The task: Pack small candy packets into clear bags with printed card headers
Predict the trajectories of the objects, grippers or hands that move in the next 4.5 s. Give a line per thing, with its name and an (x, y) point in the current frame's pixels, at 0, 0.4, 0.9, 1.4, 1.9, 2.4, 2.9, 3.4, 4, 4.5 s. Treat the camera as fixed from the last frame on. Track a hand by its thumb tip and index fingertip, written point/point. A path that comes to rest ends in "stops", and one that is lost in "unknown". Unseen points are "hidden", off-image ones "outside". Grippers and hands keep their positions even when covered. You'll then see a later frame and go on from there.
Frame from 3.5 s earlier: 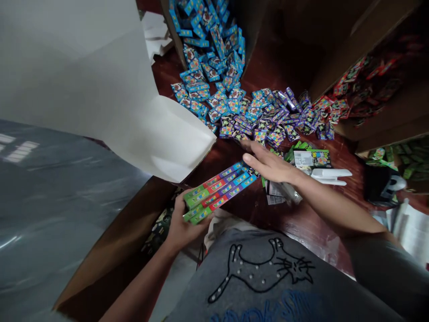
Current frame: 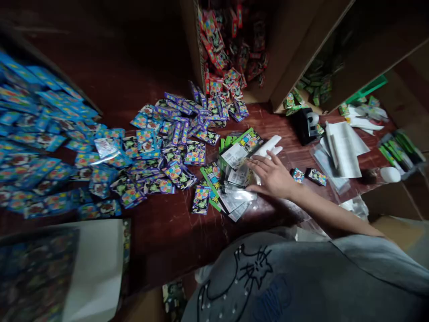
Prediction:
clear bag with green and black card: hidden hidden hidden (245, 209) (202, 238) (179, 244) (232, 227) stops
blue candy packet: hidden hidden hidden hidden hidden hidden hidden (238, 211) (268, 212) (278, 206)
purple candy packet: (201, 199) (201, 199) (201, 199) (201, 199) (201, 199) (201, 199) (201, 199) (252, 183) (274, 206) (287, 203)
right hand: (245, 185)/(244, 160) (223, 183)/(224, 166) (247, 176)/(238, 168) (246, 195)/(247, 183) (218, 227)/(209, 211) (193, 218)/(195, 214) (201, 207)/(197, 176) (254, 188)/(254, 173) (275, 219)/(264, 193) (319, 178)/(325, 155)

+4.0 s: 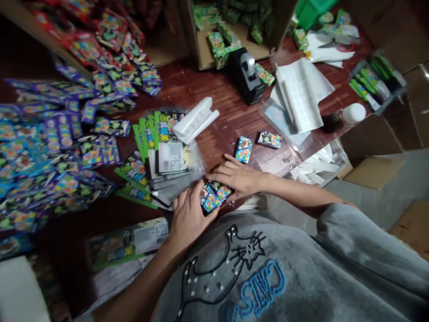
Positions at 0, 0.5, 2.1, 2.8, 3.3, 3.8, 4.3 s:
clear bag with green and black card: (131, 243) (131, 243) (131, 243) (131, 243) (131, 243) (131, 243) (150, 237)
red candy packet: hidden hidden hidden (237, 178) (253, 172) (250, 176) (236, 184)
green candy packet: hidden hidden (264, 159) (261, 170) (268, 173) (272, 178) (247, 178)
left hand: (215, 204)/(203, 182) (232, 162)/(232, 138) unknown
right hand: (226, 201)/(206, 179) (271, 142)/(272, 112) (266, 168)/(265, 146) (259, 183)/(250, 159) (262, 188)/(262, 159) (265, 192)/(263, 162) (248, 196)/(231, 169)

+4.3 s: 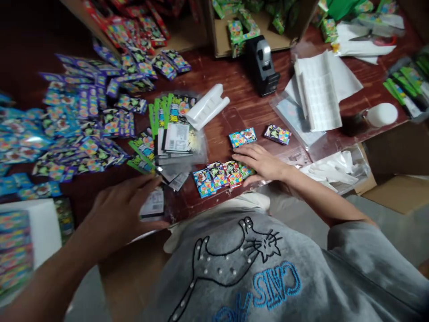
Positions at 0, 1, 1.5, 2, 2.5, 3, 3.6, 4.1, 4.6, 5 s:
clear bag with green and black card: (142, 204) (165, 212) (176, 205) (185, 197) (188, 195) (186, 191) (192, 187) (198, 184) stops
blue candy packet: (204, 182) (188, 188) (196, 194) (201, 187) hidden hidden hidden hidden hidden hidden
purple candy packet: (218, 175) (203, 184) (210, 188) (210, 187) (205, 183) (205, 183) hidden hidden hidden hidden
red candy packet: (233, 173) (227, 180) (224, 185) (224, 182) (223, 179) (219, 179) (215, 170) (220, 173) (217, 175) (217, 175)
green candy packet: (246, 169) (236, 161) (236, 161) (236, 161) (235, 168) (235, 175) (229, 167) (234, 157) (236, 173) (228, 173)
left hand: (170, 212)/(165, 177) (183, 217)/(164, 197) (193, 213)/(182, 187) (200, 206)/(188, 181) (203, 202)/(194, 177) (202, 200)/(191, 174) (206, 192)/(195, 167) (213, 191)/(203, 164) stops
right hand: (243, 187)/(231, 157) (198, 205)/(189, 173) (218, 204)/(200, 176) (214, 198)/(202, 179) (222, 197)/(207, 165) (225, 194)/(209, 169) (220, 183)/(209, 159) (225, 190)/(213, 156) (229, 191)/(217, 149) (233, 184)/(215, 165)

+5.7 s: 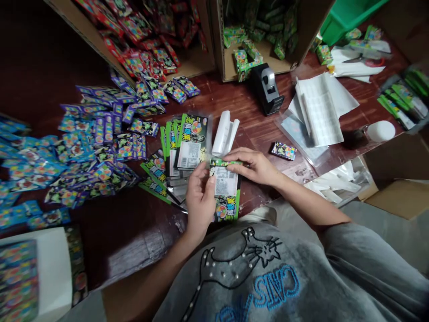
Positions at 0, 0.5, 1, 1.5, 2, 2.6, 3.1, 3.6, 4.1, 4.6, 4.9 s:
clear bag with green and black card: (224, 191) (214, 195) (214, 193) (214, 195) (216, 193) (219, 182) (219, 182) (219, 182) (218, 189) (217, 194) (219, 195)
curled white sticker sheet: (225, 133) (225, 133) (225, 133) (225, 133) (225, 133) (229, 128) (232, 120) (234, 116) stops
left hand: (214, 176)/(205, 162) (195, 178)/(199, 173) (194, 174)/(199, 174) (203, 176)/(202, 175) (204, 179)/(204, 175) (219, 127)/(216, 117) (217, 111)/(218, 115) (215, 133)/(210, 125) (211, 163)/(209, 164) (204, 177)/(205, 169) (206, 174)/(210, 174)
right hand: (228, 170)/(221, 163) (224, 178)/(221, 163) (216, 175)/(214, 166) (213, 176)/(212, 174) (222, 179)/(214, 174) (230, 123)/(228, 117) (230, 110)/(227, 108) (244, 93)/(248, 99) (223, 162)/(214, 127) (230, 180)/(207, 174) (220, 166)/(213, 126)

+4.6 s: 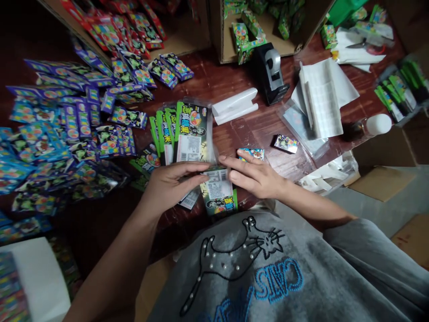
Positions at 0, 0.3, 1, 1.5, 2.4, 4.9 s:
clear bag with green and black card: (219, 191) (221, 192) (221, 194) (210, 168) (219, 201) hidden
left hand: (208, 175)/(208, 166) (211, 173)/(214, 172) (220, 178)/(208, 174) (191, 194)/(166, 172) (199, 188)/(195, 182) unknown
right hand: (236, 177)/(215, 174) (228, 165)/(219, 119) (220, 170)/(201, 143) (240, 160)/(263, 130) (224, 183)/(226, 148) (193, 186)/(182, 141)

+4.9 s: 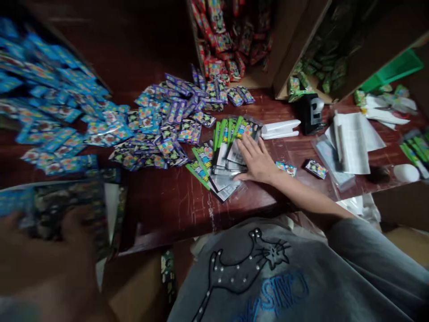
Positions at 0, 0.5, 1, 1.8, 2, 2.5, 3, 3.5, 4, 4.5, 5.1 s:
clear bag with green and black card: hidden hidden (236, 182) (221, 205) (194, 189) (218, 183) (232, 186) (232, 186) (231, 194) (255, 198) (262, 195)
blue candy packet: (286, 168) (286, 168) (286, 168) (286, 168) (286, 168) (286, 168) (286, 168) (281, 171) (281, 175) (284, 185) (273, 199)
purple candy packet: (316, 169) (316, 169) (316, 169) (316, 169) (316, 169) (316, 169) (294, 167) (297, 174) (294, 180) (295, 191) (282, 201)
right hand: (233, 180)/(237, 143) (241, 168)/(238, 164) (238, 216)/(226, 188) (233, 195)/(231, 192) (212, 185)/(214, 169) (251, 177)/(251, 166) (293, 181)/(292, 156) (292, 187)/(291, 162) (278, 199)/(289, 161) (279, 201)/(288, 177) (272, 212)/(265, 187)

